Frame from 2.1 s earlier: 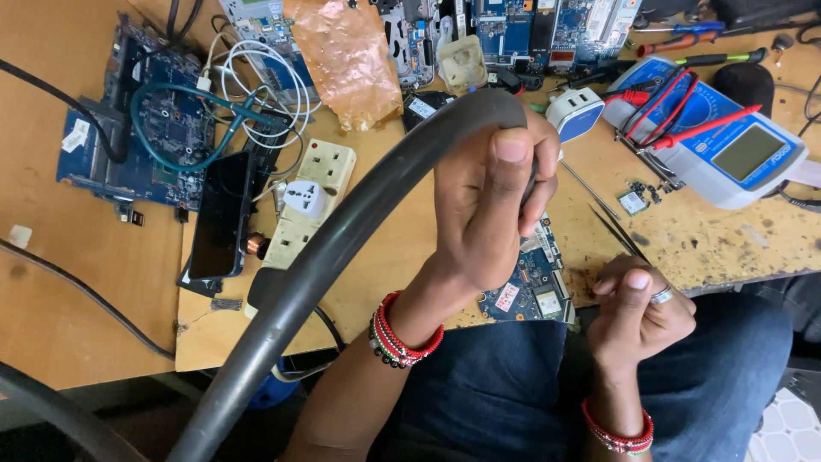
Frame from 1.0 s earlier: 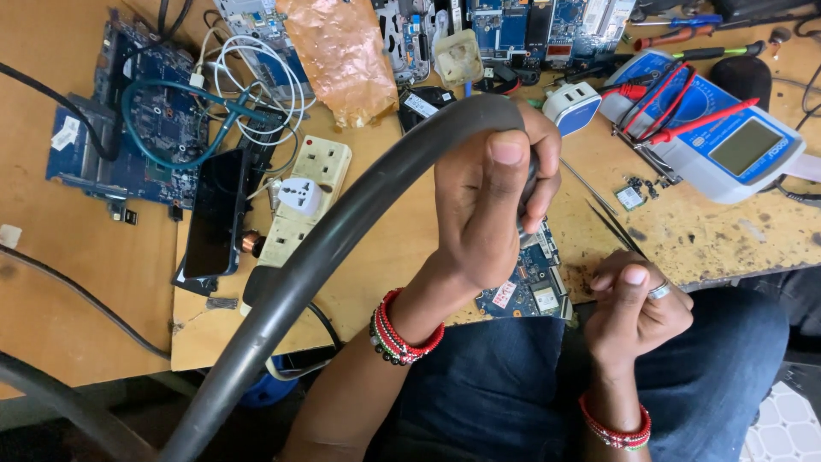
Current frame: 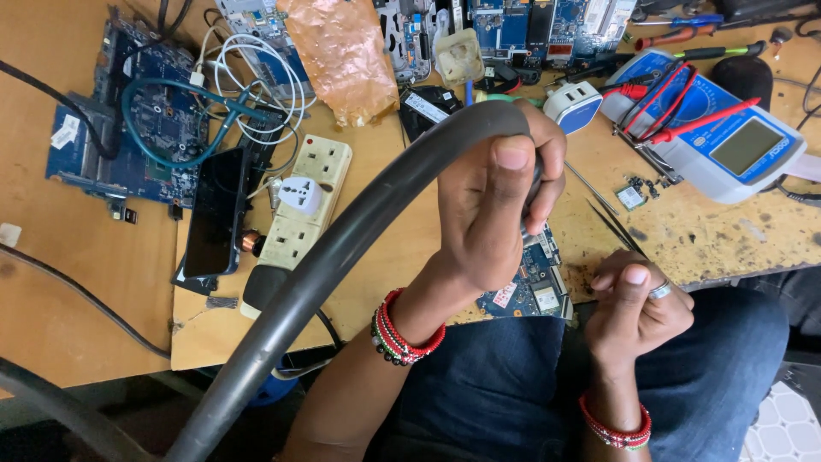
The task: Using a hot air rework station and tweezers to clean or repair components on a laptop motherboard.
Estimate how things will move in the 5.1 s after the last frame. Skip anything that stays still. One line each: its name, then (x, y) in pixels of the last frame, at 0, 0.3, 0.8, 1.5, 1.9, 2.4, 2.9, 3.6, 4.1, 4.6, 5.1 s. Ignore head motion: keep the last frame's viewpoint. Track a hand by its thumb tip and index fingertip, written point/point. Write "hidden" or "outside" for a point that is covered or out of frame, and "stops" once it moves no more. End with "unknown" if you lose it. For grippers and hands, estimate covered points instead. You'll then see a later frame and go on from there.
black hot air gun with hose: (535, 182) (532, 182) (532, 179) (525, 171) (521, 172) (507, 169) (498, 167) (486, 161) stops
left hand: (519, 150)/(554, 175) (519, 149)/(550, 175) (515, 148)/(548, 179) (505, 140)/(542, 169) (502, 139)/(536, 169) (485, 136)/(525, 165) (473, 134)/(514, 157) (459, 124)/(506, 145) stops

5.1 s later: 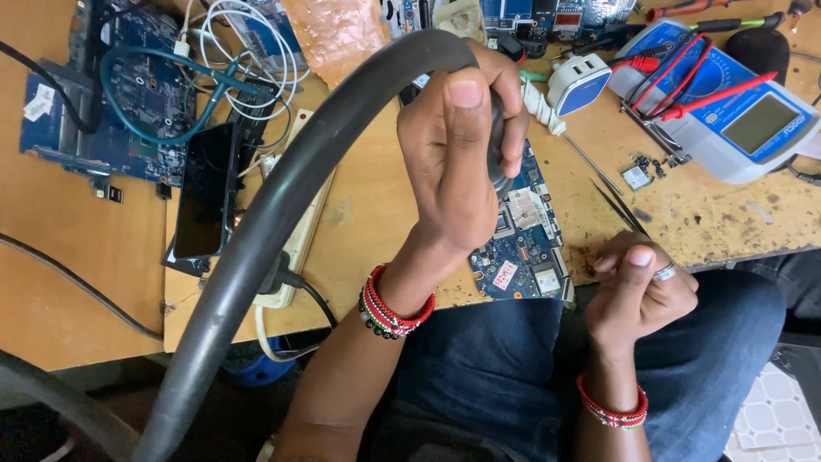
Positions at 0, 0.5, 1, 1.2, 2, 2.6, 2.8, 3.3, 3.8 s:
black hot air gun with hose: (496, 132) (504, 136) (509, 136) (511, 139) (525, 145) (528, 142) (530, 144) (529, 143) (538, 145)
left hand: (467, 89)/(517, 113) (476, 94)/(524, 112) (484, 94)/(529, 112) (487, 97)/(533, 115) (499, 102)/(547, 123) (505, 99)/(546, 118) (509, 99)/(548, 119) (509, 98)/(548, 119) (519, 102)/(561, 130)

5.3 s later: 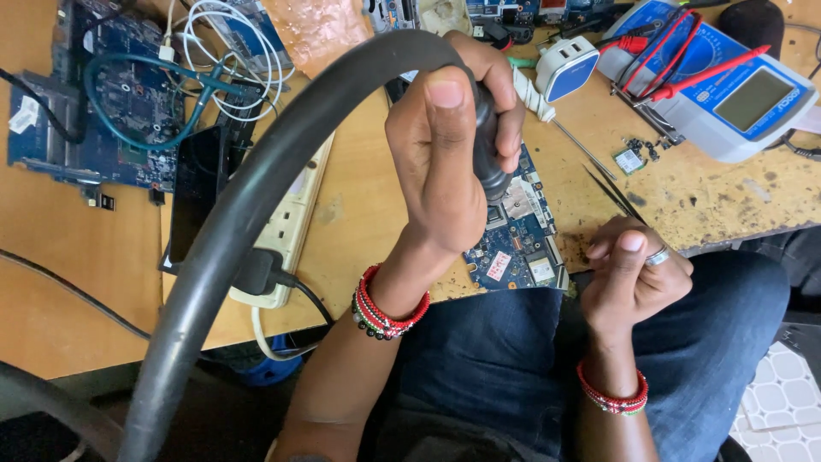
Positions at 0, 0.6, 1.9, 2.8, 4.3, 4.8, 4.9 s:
left hand: (447, 86)/(506, 107) (438, 81)/(495, 104) (442, 86)/(498, 111) (447, 95)/(508, 114) (458, 96)/(507, 122) stops

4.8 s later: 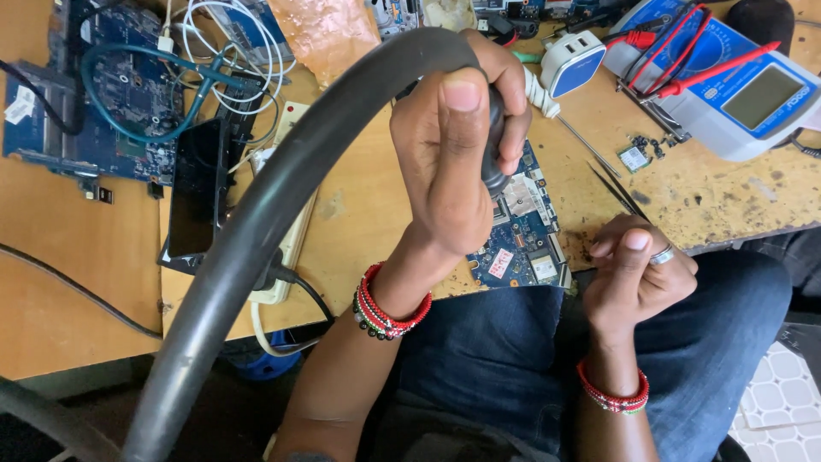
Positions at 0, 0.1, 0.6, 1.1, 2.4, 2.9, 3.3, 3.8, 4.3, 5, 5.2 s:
left hand: (467, 90)/(519, 112) (469, 90)/(520, 110) (470, 95)/(524, 111) (471, 93)/(522, 108) (466, 93)/(514, 120) (472, 95)/(518, 126) (471, 97)/(521, 124) (476, 95)/(524, 128) (474, 95)/(525, 133) (477, 98)/(531, 136) (477, 98)/(529, 138)

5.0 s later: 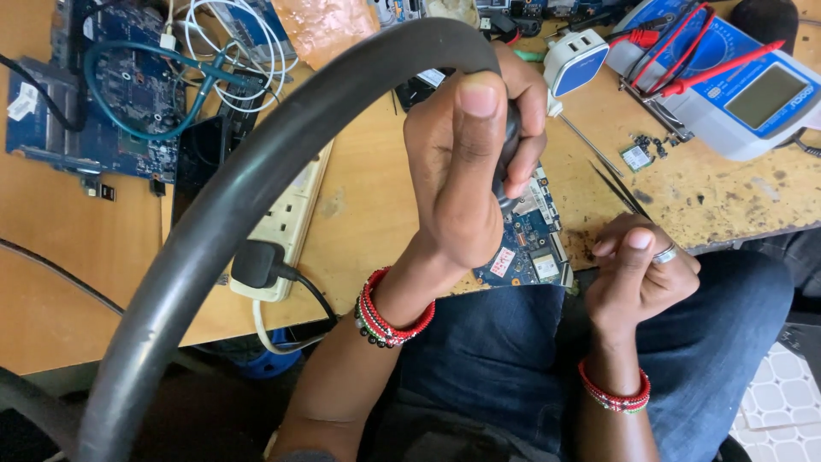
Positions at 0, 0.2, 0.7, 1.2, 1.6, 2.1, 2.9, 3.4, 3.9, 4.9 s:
black hot air gun with hose: (511, 136) (510, 136) (513, 139) (512, 140) (508, 142) (504, 145) (503, 146) (495, 140) (485, 138) (470, 134)
left hand: (483, 94)/(536, 134) (483, 94)/(534, 135) (485, 98)/(535, 137) (483, 96)/(536, 138) (474, 102)/(534, 139) (467, 104)/(529, 142) (467, 106)/(530, 143) (454, 95)/(520, 144) (445, 94)/(513, 136) (427, 91)/(499, 124)

